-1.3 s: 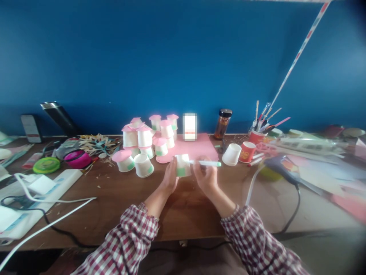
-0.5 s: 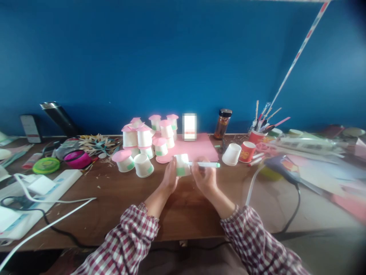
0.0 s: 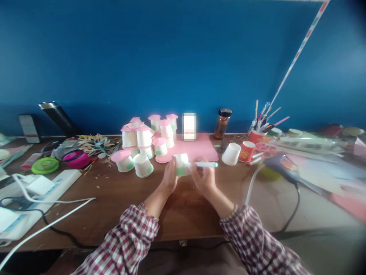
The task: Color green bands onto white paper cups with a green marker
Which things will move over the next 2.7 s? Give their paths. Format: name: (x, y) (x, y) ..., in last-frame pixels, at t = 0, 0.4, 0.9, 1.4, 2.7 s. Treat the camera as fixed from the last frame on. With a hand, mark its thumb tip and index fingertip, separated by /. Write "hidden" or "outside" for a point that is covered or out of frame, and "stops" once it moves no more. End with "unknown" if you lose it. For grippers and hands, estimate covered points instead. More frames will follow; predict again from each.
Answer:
left hand: (173, 157)/(182, 157) (173, 156)/(182, 155) (171, 155)/(182, 157) (177, 157)/(184, 156) (182, 159)/(189, 157)
right hand: (193, 164)/(192, 165) (194, 163)/(193, 164) (199, 159)/(198, 162) (198, 160)/(197, 162) (193, 162)/(192, 163)

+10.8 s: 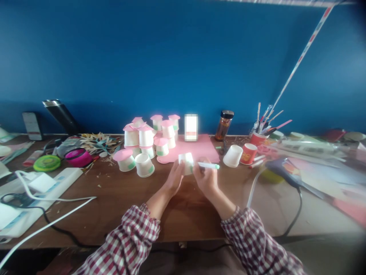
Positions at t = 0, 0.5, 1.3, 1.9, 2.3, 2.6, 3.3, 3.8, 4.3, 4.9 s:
green marker with white barrel: (208, 165) (207, 165) (217, 159) (200, 169) (201, 169) (201, 170) (199, 171) (203, 166) stops
white paper cup with green band: (186, 163) (186, 163) (183, 160) (180, 157) (183, 156) (185, 155) stops
left hand: (183, 161)/(187, 158) (182, 161)/(185, 159) (177, 156)/(185, 156) (173, 154)/(183, 155) (176, 156)/(185, 156) (180, 157)/(186, 157) (181, 157)/(191, 159) (180, 153)/(185, 156) stops
right hand: (196, 163)/(195, 165) (195, 164)/(194, 166) (207, 155)/(206, 159) (194, 166)/(192, 160) (194, 165)/(193, 159) (195, 165)/(193, 159) (195, 166)/(192, 159) (201, 161)/(197, 154) stops

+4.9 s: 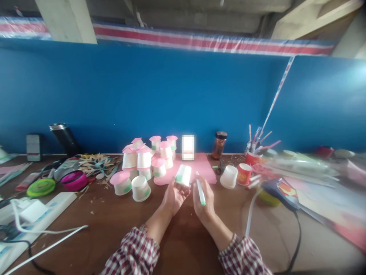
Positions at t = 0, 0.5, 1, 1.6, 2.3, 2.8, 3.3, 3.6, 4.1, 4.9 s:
green marker with white barrel: (200, 190) (201, 188) (200, 189) (198, 190) (199, 190) (208, 184) stops
right hand: (196, 184)/(194, 178) (197, 182)/(196, 175) (195, 184)/(194, 176) (195, 185)/(194, 176) (195, 185)/(194, 177) (199, 181)/(196, 178) (200, 181)/(197, 181) (196, 184)/(194, 186) stops

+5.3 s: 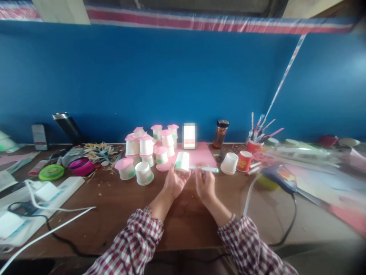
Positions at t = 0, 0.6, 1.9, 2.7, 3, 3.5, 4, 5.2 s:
left hand: (173, 163)/(181, 163) (176, 164)/(182, 163) (178, 164)/(184, 165) (179, 165)/(185, 163) (179, 165)/(185, 163) (179, 165)/(186, 163) (178, 164)/(186, 163) (179, 165)/(189, 165)

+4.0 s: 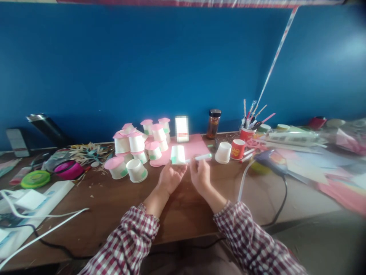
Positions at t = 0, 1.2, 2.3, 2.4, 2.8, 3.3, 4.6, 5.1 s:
green marker with white barrel: (201, 157) (202, 157) (200, 159) (199, 159) (200, 160) (199, 160) (230, 139) (226, 138)
white paper cup with green band: (178, 156) (179, 156) (126, 154) (118, 156) (129, 160) (133, 170) stops
plain white paper cup: (223, 153) (223, 153) (223, 153) (223, 153) (223, 153) (223, 153) (215, 153) (213, 152)
left hand: (172, 159)/(179, 156) (173, 159)/(182, 158) (142, 165)/(130, 154) (132, 163)/(116, 155) (137, 166)/(125, 161) (163, 169)/(151, 155) (196, 168)/(198, 169) (187, 166)/(187, 166)
right hand: (193, 159)/(191, 162) (195, 158)/(192, 162) (194, 157)/(192, 154) (194, 157)/(191, 154) (193, 157)/(191, 154) (194, 159)/(192, 152) (221, 151)/(221, 141) (217, 152)/(217, 142)

